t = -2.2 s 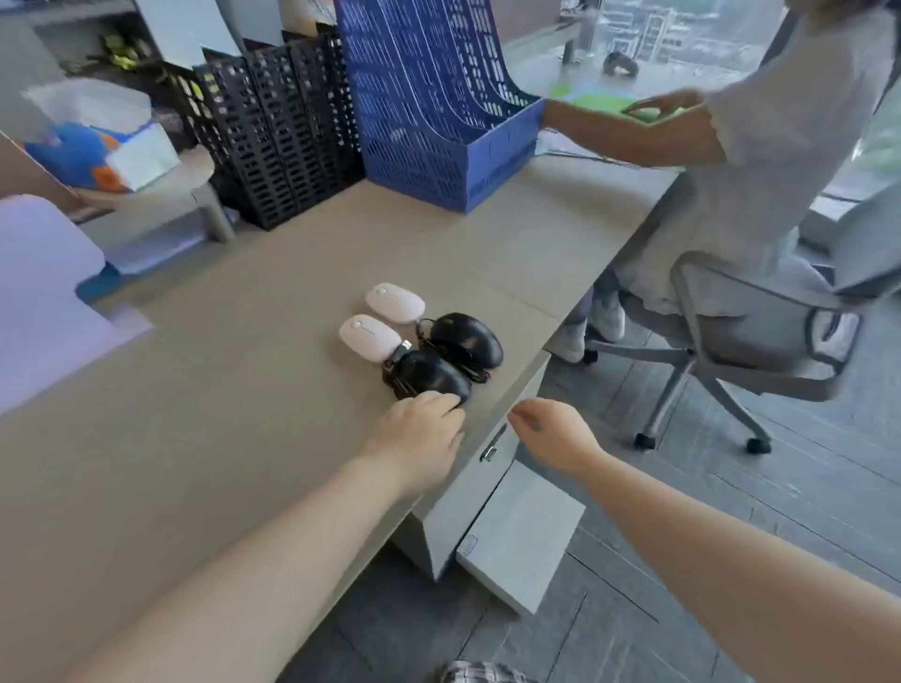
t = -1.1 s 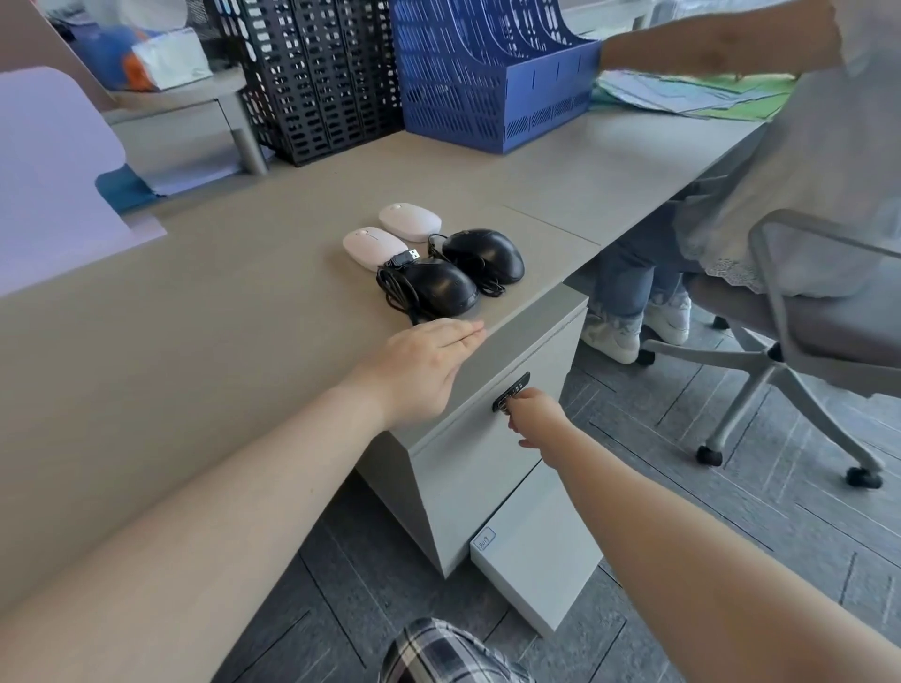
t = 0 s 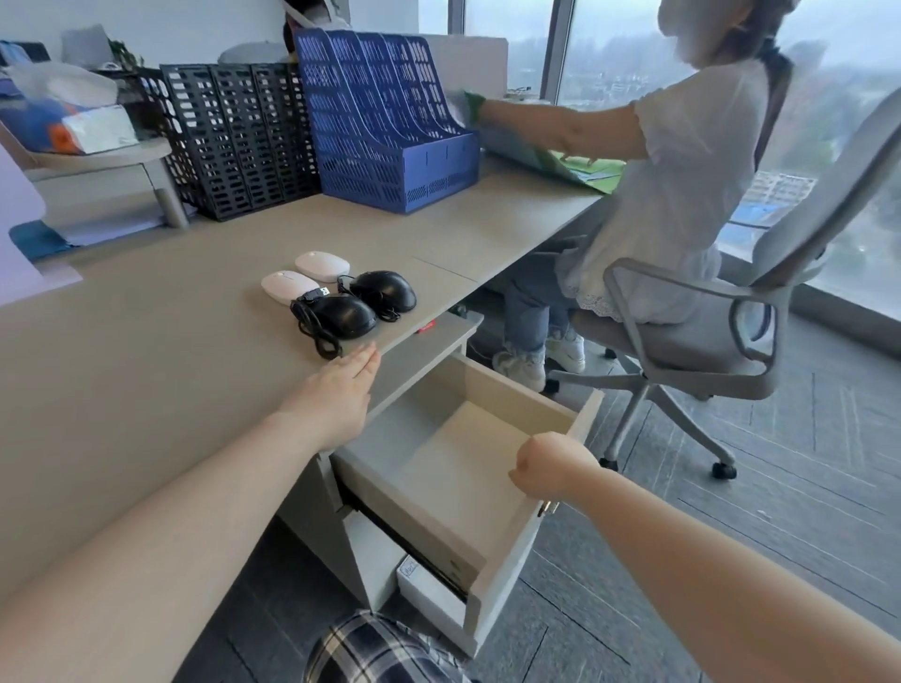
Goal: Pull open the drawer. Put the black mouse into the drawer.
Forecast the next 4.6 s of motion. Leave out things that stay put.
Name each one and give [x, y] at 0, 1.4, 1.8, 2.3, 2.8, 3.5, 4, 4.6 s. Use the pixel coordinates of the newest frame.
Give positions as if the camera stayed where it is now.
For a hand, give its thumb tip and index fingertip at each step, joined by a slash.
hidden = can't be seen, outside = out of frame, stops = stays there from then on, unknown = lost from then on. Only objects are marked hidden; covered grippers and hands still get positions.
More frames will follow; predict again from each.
black wired mouse: [339, 315] [342, 316] [351, 315] [369, 325] [452, 401] [437, 457] [434, 468] [425, 461]
black wired mouse: [383, 292] [377, 286] [385, 291] [441, 302] [509, 382] [475, 425] [461, 432] [469, 435]
left hand: [368, 383]/[375, 337] [376, 326]/[321, 289] [371, 335]/[347, 301] [380, 343]/[373, 316] [449, 415]/[456, 381] [433, 483]/[439, 434] [459, 490]/[435, 447] [430, 372]/[422, 371]
right hand: [517, 468]/[538, 486] [365, 291]/[390, 258] [376, 301]/[392, 289] [440, 310]/[452, 309] [511, 392]/[518, 386] [473, 437]/[482, 407] [458, 449]/[465, 413] [448, 347]/[448, 351]

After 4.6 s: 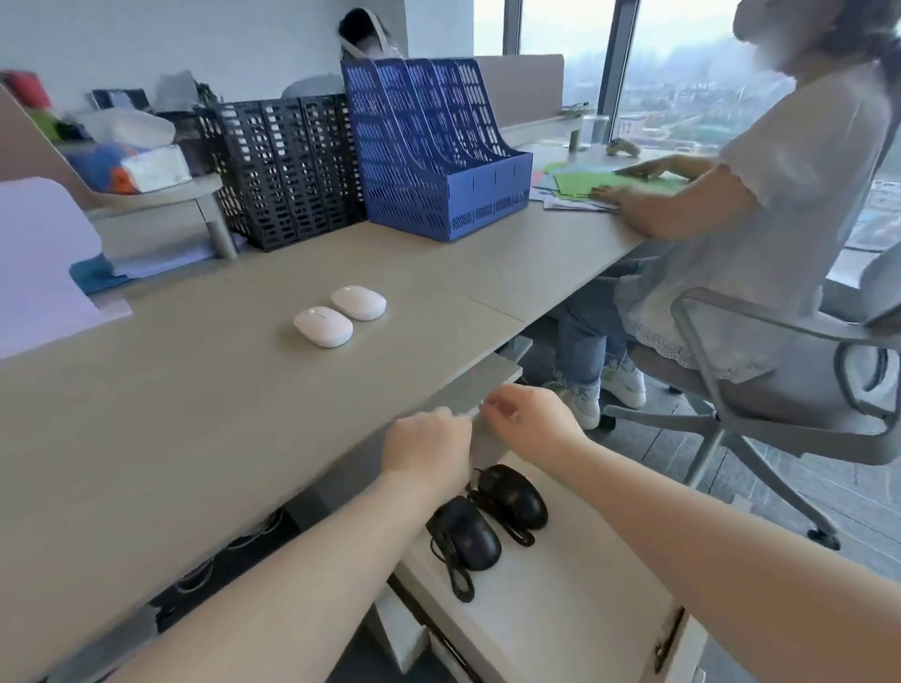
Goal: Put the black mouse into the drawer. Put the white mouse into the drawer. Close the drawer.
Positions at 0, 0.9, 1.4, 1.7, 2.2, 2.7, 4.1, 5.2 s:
light grey desk drawer: [570, 570] [570, 570] [570, 570] [570, 570] [570, 570] [570, 570] [570, 570] [468, 506]
white wireless mouse: [322, 327] [329, 319] [332, 340] [380, 385] [522, 555] [544, 592] [536, 603] [536, 603]
white wireless mouse: [359, 301] [353, 296] [391, 304] [459, 347] [563, 511] [566, 545] [576, 571] [576, 571]
left hand: [465, 431]/[456, 428] [363, 326]/[307, 300] [365, 351]/[303, 310] [421, 400]/[352, 342] [557, 565]/[491, 490] [575, 607]/[519, 530] [524, 476]/[499, 439] [413, 366]/[384, 338]
right hand: [486, 402]/[486, 403] [344, 304]/[372, 279] [384, 313]/[416, 295] [452, 358]/[484, 326] [557, 521]/[573, 486] [560, 556]/[577, 509] [678, 526]/[694, 481] [540, 458]/[526, 475]

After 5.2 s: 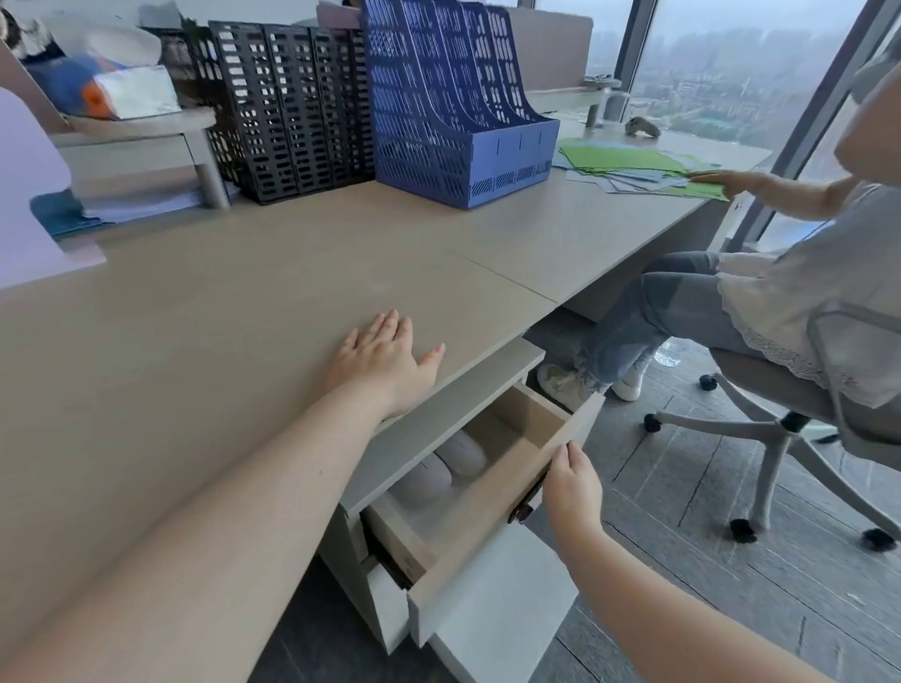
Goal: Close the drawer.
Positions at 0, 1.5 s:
light grey desk drawer: [486, 500] [457, 455]
right hand: [568, 453]/[551, 469] [515, 448]/[510, 441]

